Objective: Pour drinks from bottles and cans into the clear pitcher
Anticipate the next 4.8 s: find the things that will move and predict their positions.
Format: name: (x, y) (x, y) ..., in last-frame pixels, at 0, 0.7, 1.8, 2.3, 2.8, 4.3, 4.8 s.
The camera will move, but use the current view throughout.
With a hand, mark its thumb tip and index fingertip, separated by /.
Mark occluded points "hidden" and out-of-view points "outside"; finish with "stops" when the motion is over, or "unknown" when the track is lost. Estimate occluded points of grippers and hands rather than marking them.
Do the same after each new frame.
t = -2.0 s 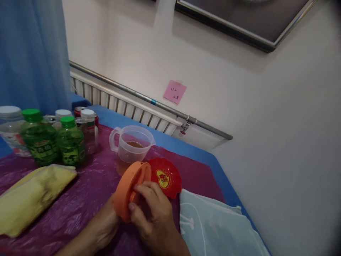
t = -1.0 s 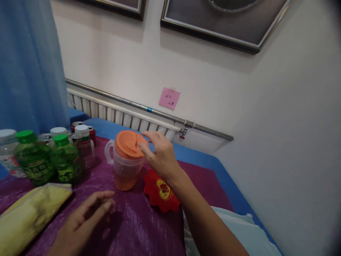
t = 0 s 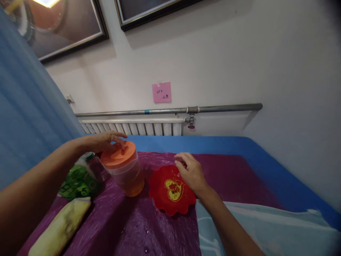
left hand: (113, 145)/(122, 151) (115, 152)/(122, 152) (118, 155)/(120, 157) unknown
right hand: (178, 160)/(173, 159) (175, 165)/(171, 164) (172, 171)/(167, 170) (172, 174)/(168, 176) (170, 175)/(166, 177) (144, 177)/(135, 160) (141, 176)/(134, 159)

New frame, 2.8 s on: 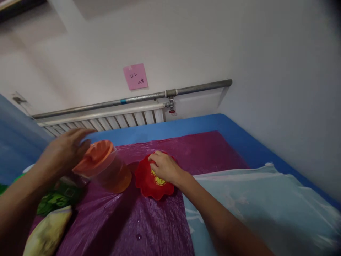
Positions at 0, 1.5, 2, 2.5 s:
left hand: (93, 141)/(97, 135) (86, 158)/(93, 156) unknown
right hand: (153, 162)/(150, 164) (124, 170)/(110, 155) (120, 171)/(108, 154) (125, 166)/(110, 148)

